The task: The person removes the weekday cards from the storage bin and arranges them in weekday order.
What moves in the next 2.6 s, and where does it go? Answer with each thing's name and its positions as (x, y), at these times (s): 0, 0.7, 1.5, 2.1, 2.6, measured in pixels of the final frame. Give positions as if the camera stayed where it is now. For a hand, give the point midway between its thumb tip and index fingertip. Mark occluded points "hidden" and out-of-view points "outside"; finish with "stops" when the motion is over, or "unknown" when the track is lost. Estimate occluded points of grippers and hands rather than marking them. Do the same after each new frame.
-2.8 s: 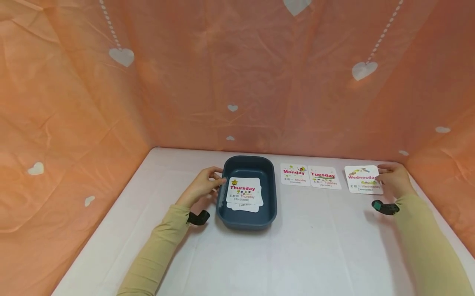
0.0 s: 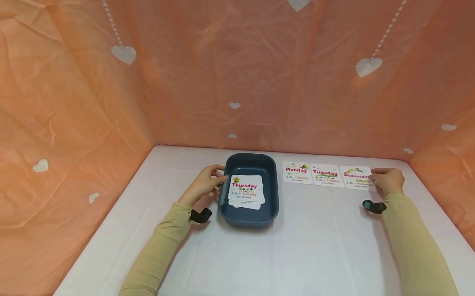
right hand: (369, 174) (371, 172) (362, 160) (336, 154) (307, 152)

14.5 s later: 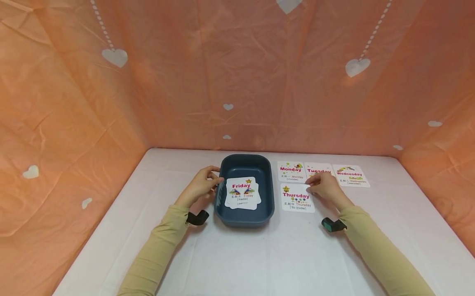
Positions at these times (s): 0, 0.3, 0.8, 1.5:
right hand: (304, 187) (305, 188) (307, 180) (283, 160)

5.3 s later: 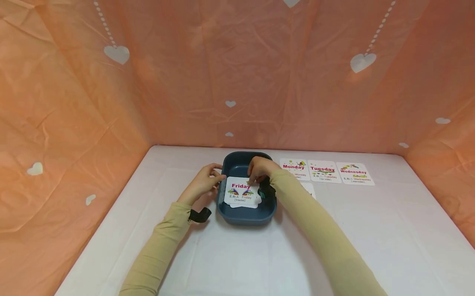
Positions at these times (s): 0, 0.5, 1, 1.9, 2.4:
white Friday card: (240, 191) (241, 191) (240, 191) (242, 181) (244, 177)
right hand: (246, 181) (247, 182) (248, 183) (249, 173) (252, 167)

